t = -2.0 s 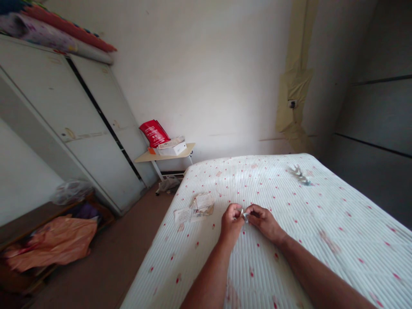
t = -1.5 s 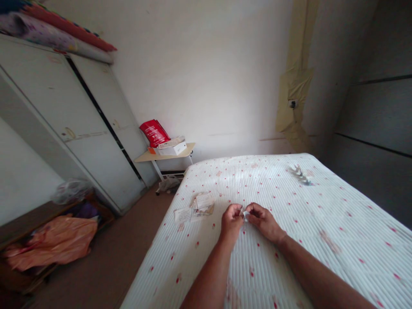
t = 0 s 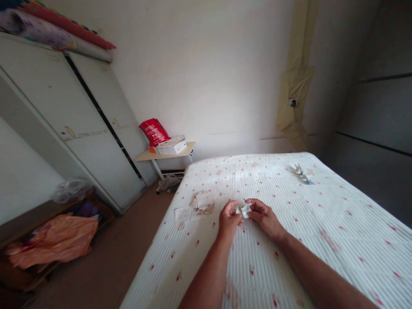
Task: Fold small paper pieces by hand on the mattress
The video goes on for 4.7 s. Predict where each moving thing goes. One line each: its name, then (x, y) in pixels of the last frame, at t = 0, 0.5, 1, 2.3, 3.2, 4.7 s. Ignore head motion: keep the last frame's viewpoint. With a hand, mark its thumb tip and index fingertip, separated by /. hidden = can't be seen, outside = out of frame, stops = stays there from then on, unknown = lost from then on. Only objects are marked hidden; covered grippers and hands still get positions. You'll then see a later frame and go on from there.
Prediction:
left hand: (242, 215)/(239, 203) (243, 218)/(242, 207) (241, 219)/(242, 213) (242, 213)/(242, 217) (241, 221)/(245, 217) (244, 215)/(242, 211)
right hand: (248, 212)/(246, 203) (250, 216)/(253, 215) (250, 219)/(250, 218) (247, 216)/(249, 217) (247, 219)/(247, 218) (244, 216)/(247, 211)

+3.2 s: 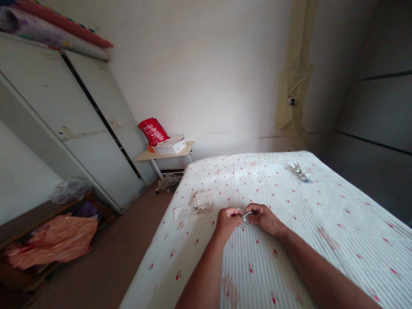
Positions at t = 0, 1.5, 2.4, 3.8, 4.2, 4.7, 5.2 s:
left hand: (240, 219)/(244, 216) (243, 214)/(242, 210) (241, 213)/(240, 204) (247, 213)/(247, 214) (245, 212)/(245, 210) (245, 213)/(243, 205) (244, 214)/(242, 201)
right hand: (246, 218)/(247, 217) (243, 215)/(246, 210) (244, 214)/(243, 204) (247, 215)/(250, 212) stops

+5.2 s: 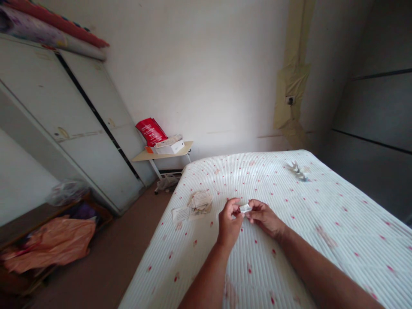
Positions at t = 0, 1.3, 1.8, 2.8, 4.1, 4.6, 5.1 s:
left hand: (242, 214)/(240, 201) (240, 213)/(241, 210) (238, 212)/(239, 209) (238, 214)/(243, 212) (235, 213)/(243, 208) (233, 214)/(243, 208) (235, 215)/(243, 212)
right hand: (246, 215)/(251, 213) (245, 211)/(247, 206) (248, 210)/(246, 212) (244, 212)/(244, 212) (247, 213)/(247, 202) (246, 210)/(247, 214) (249, 211)/(246, 214)

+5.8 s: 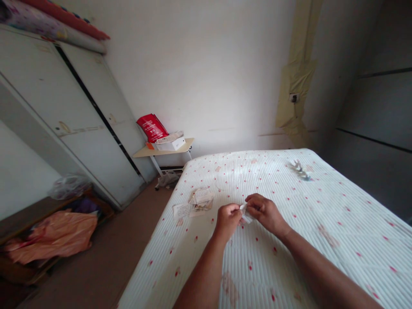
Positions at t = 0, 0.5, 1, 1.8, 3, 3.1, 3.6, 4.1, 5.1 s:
small white paper piece: (245, 211) (239, 203) (239, 200) (242, 202) (244, 205) (244, 204) (244, 206) (243, 209) (241, 202)
left hand: (241, 211)/(245, 215) (238, 203)/(239, 206) (234, 202)/(234, 204) (239, 205)/(238, 211) (241, 209)/(245, 213) (240, 209)/(244, 213) (238, 210)/(245, 212) (240, 212)/(245, 211) (233, 206)/(236, 207)
right hand: (249, 207)/(248, 212) (248, 207)/(251, 204) (247, 207)/(251, 202) (246, 210)/(247, 199) (247, 205)/(246, 209) (246, 205)/(245, 209) (246, 206)/(245, 209) (246, 208)/(241, 207) (248, 206)/(252, 204)

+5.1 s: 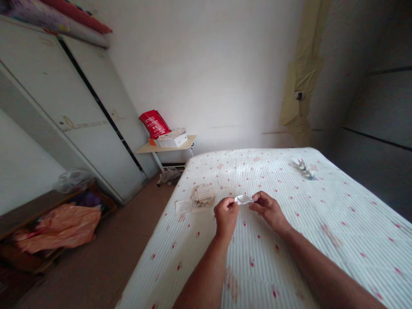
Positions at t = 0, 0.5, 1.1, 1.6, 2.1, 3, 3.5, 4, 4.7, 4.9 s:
small white paper piece: (243, 199) (246, 202) (246, 204) (248, 205) (247, 206) (247, 206) stops
left hand: (236, 204)/(238, 204) (238, 205)/(242, 206) (244, 206)/(245, 209) (245, 207)/(248, 211) (244, 206)/(246, 210) (245, 208)/(247, 210) (245, 210)/(248, 209) (250, 212)/(250, 208) (247, 209)/(249, 206) (246, 209)/(249, 205)
right hand: (250, 204)/(255, 202) (250, 205)/(250, 206) (250, 205)/(250, 209) (250, 208)/(251, 210) (249, 208)/(251, 211) (247, 207)/(250, 211) (246, 206)/(249, 210) (248, 205)/(250, 209) stops

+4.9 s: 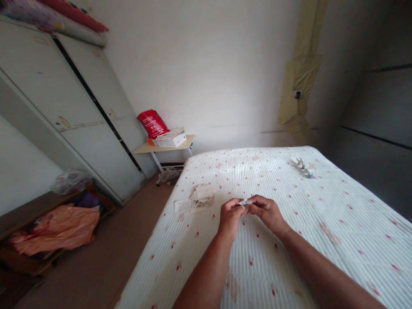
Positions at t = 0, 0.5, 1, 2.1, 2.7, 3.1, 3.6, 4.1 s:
small white paper piece: (245, 203) (244, 202) (244, 202) (244, 203) (244, 202) (243, 203) (245, 210) (246, 213)
left hand: (245, 208)/(247, 204) (245, 207)/(249, 203) (243, 206)/(249, 202) (247, 207)/(248, 211) (245, 207)/(245, 208) (245, 208)/(245, 207) (245, 206)/(245, 211) (241, 213)/(244, 212)
right hand: (247, 205)/(246, 206) (249, 206)/(244, 207) (249, 206)/(246, 206) (251, 205)/(248, 206) (249, 207)/(249, 201) (249, 205)/(250, 208) (249, 209)/(252, 215) (255, 213)/(254, 216)

